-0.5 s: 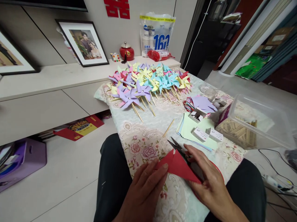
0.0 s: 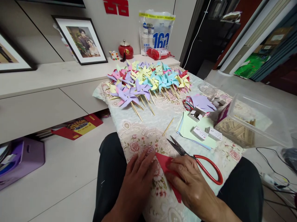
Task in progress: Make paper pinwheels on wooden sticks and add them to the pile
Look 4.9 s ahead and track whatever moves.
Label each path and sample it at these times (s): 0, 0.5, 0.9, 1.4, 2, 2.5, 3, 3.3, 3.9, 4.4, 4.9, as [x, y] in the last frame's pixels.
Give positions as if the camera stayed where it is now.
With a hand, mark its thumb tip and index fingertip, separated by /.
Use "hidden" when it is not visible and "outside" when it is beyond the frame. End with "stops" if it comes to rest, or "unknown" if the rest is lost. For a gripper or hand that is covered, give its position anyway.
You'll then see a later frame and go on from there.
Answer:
red folded paper: [168, 171] [165, 164] [162, 163] [161, 159] [161, 161] [166, 162] [166, 163] [167, 162] [163, 161] [168, 158] [170, 125]
left hand: [152, 172]/[158, 164] [151, 178]/[159, 170] [149, 179]/[157, 171] [158, 177]/[164, 169] [159, 180]/[164, 169] [160, 184]/[165, 172] [156, 180]/[161, 167] [148, 174]/[157, 164] [151, 166]/[157, 159] [167, 170]/[159, 153] [169, 122]/[167, 123]
right hand: [173, 176]/[166, 175] [176, 169]/[162, 155] [170, 167]/[159, 158] [169, 162]/[159, 151] [169, 162]/[160, 152] [176, 191]/[164, 173] [179, 190]/[170, 174] [195, 180]/[185, 170] [175, 170]/[166, 162] [181, 160]/[174, 163] [202, 168]/[195, 158]

